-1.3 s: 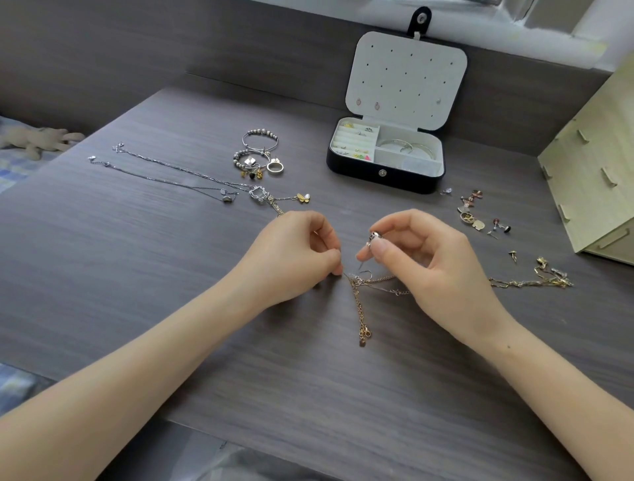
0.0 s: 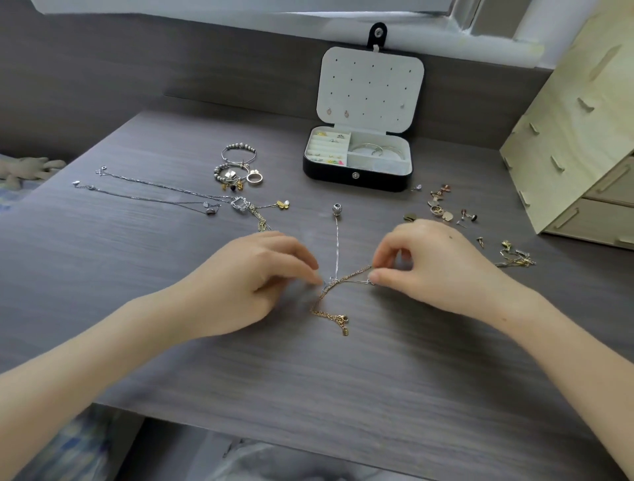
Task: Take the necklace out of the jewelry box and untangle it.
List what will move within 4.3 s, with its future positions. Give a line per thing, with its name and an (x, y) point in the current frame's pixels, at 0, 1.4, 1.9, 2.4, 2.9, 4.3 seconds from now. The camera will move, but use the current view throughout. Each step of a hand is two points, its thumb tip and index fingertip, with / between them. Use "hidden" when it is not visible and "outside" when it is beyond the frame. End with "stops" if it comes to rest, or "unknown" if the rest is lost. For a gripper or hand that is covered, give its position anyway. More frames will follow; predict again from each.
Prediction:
rose-gold chain necklace: (342, 281) (335, 295) (332, 295) (363, 301) (364, 301) (362, 288)
silver necklace with round bead pendant: (337, 263) (329, 268) (333, 274) (337, 279) (339, 282) (379, 302)
left hand: (281, 271)/(320, 283) (315, 305)/(312, 259) (310, 309)/(319, 298) (318, 326)/(332, 312) (326, 284)/(329, 291) (343, 240)/(382, 252)
right hand: (363, 271)/(372, 269) (309, 228)/(303, 229) (333, 272)/(329, 267) (356, 234)/(345, 223) (388, 213)/(374, 220) (390, 310)/(401, 317)

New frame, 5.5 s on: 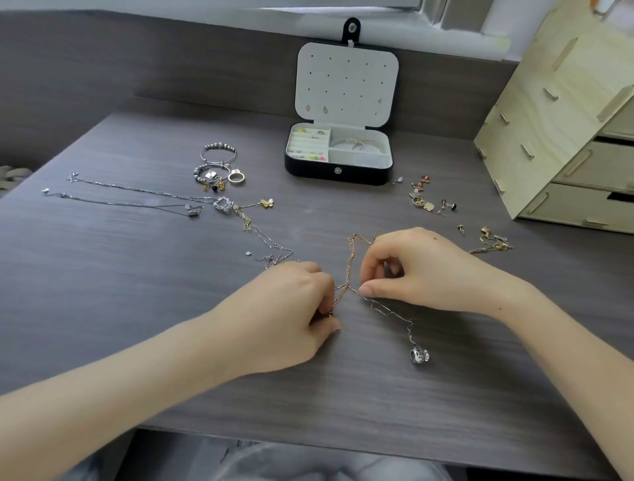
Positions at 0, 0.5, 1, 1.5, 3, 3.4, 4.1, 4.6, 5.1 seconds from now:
rose-gold chain necklace: (350, 266) (365, 258) (359, 268) (359, 268) (356, 264) (387, 240) (218, 107) (91, 246) (85, 246)
silver necklace with round bead pendant: (369, 300) (366, 298) (369, 298) (368, 299) (357, 278) (349, 285) (349, 285) (349, 285) (342, 288)
left hand: (351, 309)/(333, 302) (381, 254)/(366, 264) (336, 279)/(341, 282) (327, 272)/(350, 270) (309, 286)/(342, 284) (369, 259)/(377, 232) (229, 152)/(226, 174) (79, 229)/(78, 234) (187, 222)/(182, 223)
right hand: (355, 288)/(363, 285) (354, 279)/(360, 267) (383, 273)/(385, 265) (398, 343)/(392, 323) (379, 275)/(379, 270) (382, 216)/(383, 224) (351, 115)/(351, 116) (210, 229)/(206, 234) (330, 230)/(324, 233)

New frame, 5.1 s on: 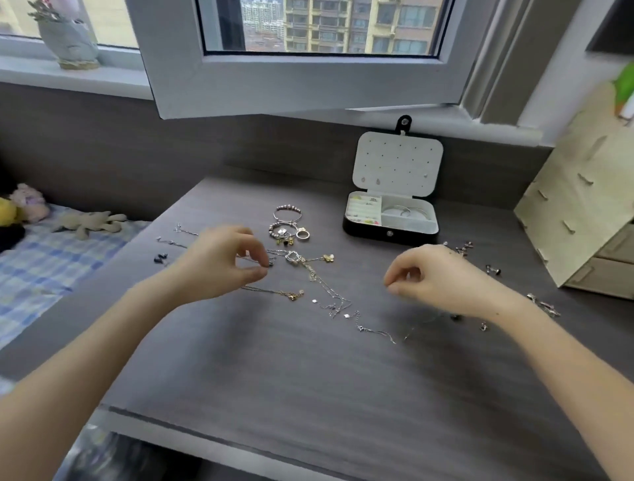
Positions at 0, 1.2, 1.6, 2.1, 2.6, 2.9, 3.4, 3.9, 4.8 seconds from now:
silver necklace with round bead pendant: (401, 339) (444, 267) (306, 264) (233, 304) (199, 302) stops
gold necklace with butterfly pendant: (311, 272) (311, 272) (311, 272) (311, 272) (314, 275) (353, 293) (369, 307) (359, 309) (359, 298)
thin silver necklace with bar pendant: (334, 298) (334, 298) (334, 298) (335, 298) (336, 298) (387, 319) (412, 337) (400, 331) (393, 324)
left hand: (272, 271)/(268, 272) (444, 263)/(452, 271) (258, 266)/(247, 283) (177, 286)/(175, 284) (298, 273)/(299, 274) (317, 275)/(320, 269) (361, 291)/(360, 289) (343, 284)/(343, 289) (353, 290)/(351, 289)
right hand: (388, 286)/(383, 288) (453, 231)/(439, 244) (358, 258)/(374, 281) (281, 313)/(302, 305) (347, 312)/(356, 314) (404, 343)/(416, 346) (395, 302)/(405, 307) (370, 294)/(372, 290) (351, 296)/(370, 292)

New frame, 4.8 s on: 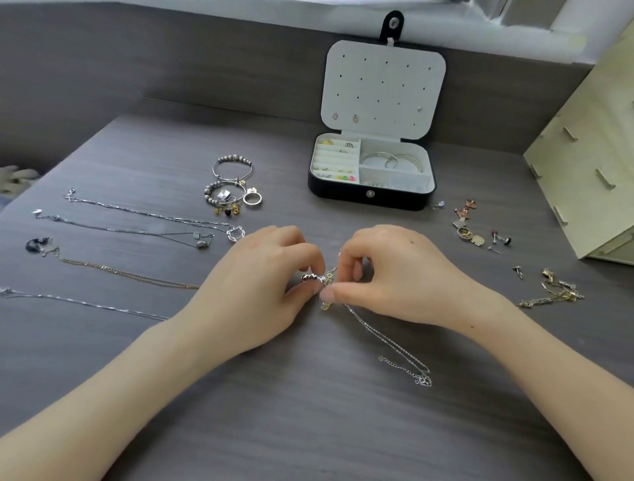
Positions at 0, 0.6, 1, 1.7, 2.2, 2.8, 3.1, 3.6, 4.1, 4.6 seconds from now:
gold necklace with butterfly pendant: (328, 288) (345, 284) (344, 284) (351, 304) (352, 304) (354, 301) (353, 302) (351, 302) (353, 300) (353, 308)
thin silver necklace with bar pendant: (371, 329) (382, 327) (383, 326) (388, 334) (390, 335) (389, 334) (390, 333) (390, 333) (389, 332) (386, 329)
left hand: (318, 283)/(316, 279) (310, 284)/(310, 288) (323, 291)/(313, 293) (296, 293)/(339, 305) (289, 298)/(341, 326) (292, 291)/(348, 308) (286, 292)/(344, 315) (291, 281)/(322, 289) (286, 301)/(334, 323) (284, 339)/(332, 358)
right hand: (315, 292)/(342, 284) (362, 275)/(371, 278) (359, 272)/(365, 269) (337, 291)/(350, 293) (348, 280)/(356, 283) (355, 282)/(360, 285) (358, 282)/(361, 285) (359, 301)/(363, 285) (357, 288)/(366, 284) (357, 290)/(365, 284)

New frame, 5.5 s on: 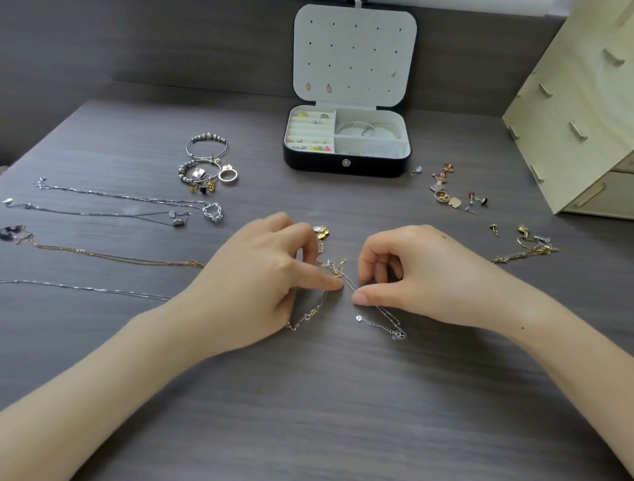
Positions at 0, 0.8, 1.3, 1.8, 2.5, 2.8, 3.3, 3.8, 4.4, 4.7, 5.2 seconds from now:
gold necklace with butterfly pendant: (329, 288) (327, 292) (330, 286) (332, 279) (333, 282) (333, 282) (334, 283) (329, 281) (332, 279) (337, 276) (337, 274)
thin silver necklace with bar pendant: (376, 306) (369, 296) stops
left hand: (291, 269)/(339, 287) (252, 325)/(312, 363) (269, 270)/(325, 281) (265, 271)/(322, 280) (272, 268)/(330, 273) (271, 270)/(327, 279) (276, 269)/(333, 276) (278, 273)/(332, 284) (276, 272)/(343, 272) (277, 260)/(333, 262) (270, 263)/(320, 267)
right hand: (346, 296)/(364, 284) (354, 292)/(366, 283) (319, 269)/(341, 267) (336, 266)/(347, 261) (337, 262)/(344, 260) (333, 268)/(338, 265) (332, 269)/(338, 265) (325, 258)/(333, 255) (323, 243)/(342, 247) (326, 246)/(347, 253) (337, 261)/(346, 254)

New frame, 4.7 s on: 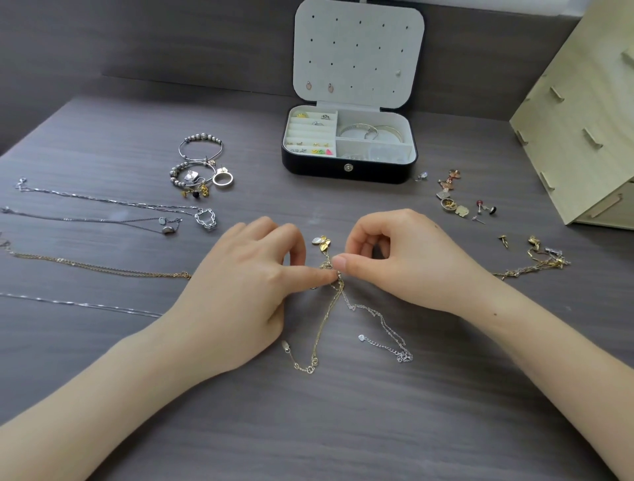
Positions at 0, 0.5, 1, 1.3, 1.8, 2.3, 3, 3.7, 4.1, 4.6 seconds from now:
left hand: (273, 274)/(334, 275) (266, 277)/(319, 279) (277, 278)/(335, 278) (268, 279)/(330, 285) (266, 284)/(324, 290) (269, 289)/(328, 297) (270, 277)/(330, 279) (275, 283)/(336, 287) (270, 287)/(328, 290) (264, 274)/(311, 280)
right hand: (327, 258)/(349, 265) (338, 274)/(348, 266) (333, 263)/(341, 266) (338, 263)/(341, 265) (324, 280)/(329, 285) (332, 277)/(337, 289) (351, 261)/(355, 276) (349, 262)/(356, 276) (353, 260)/(359, 275) (330, 250)/(344, 259)

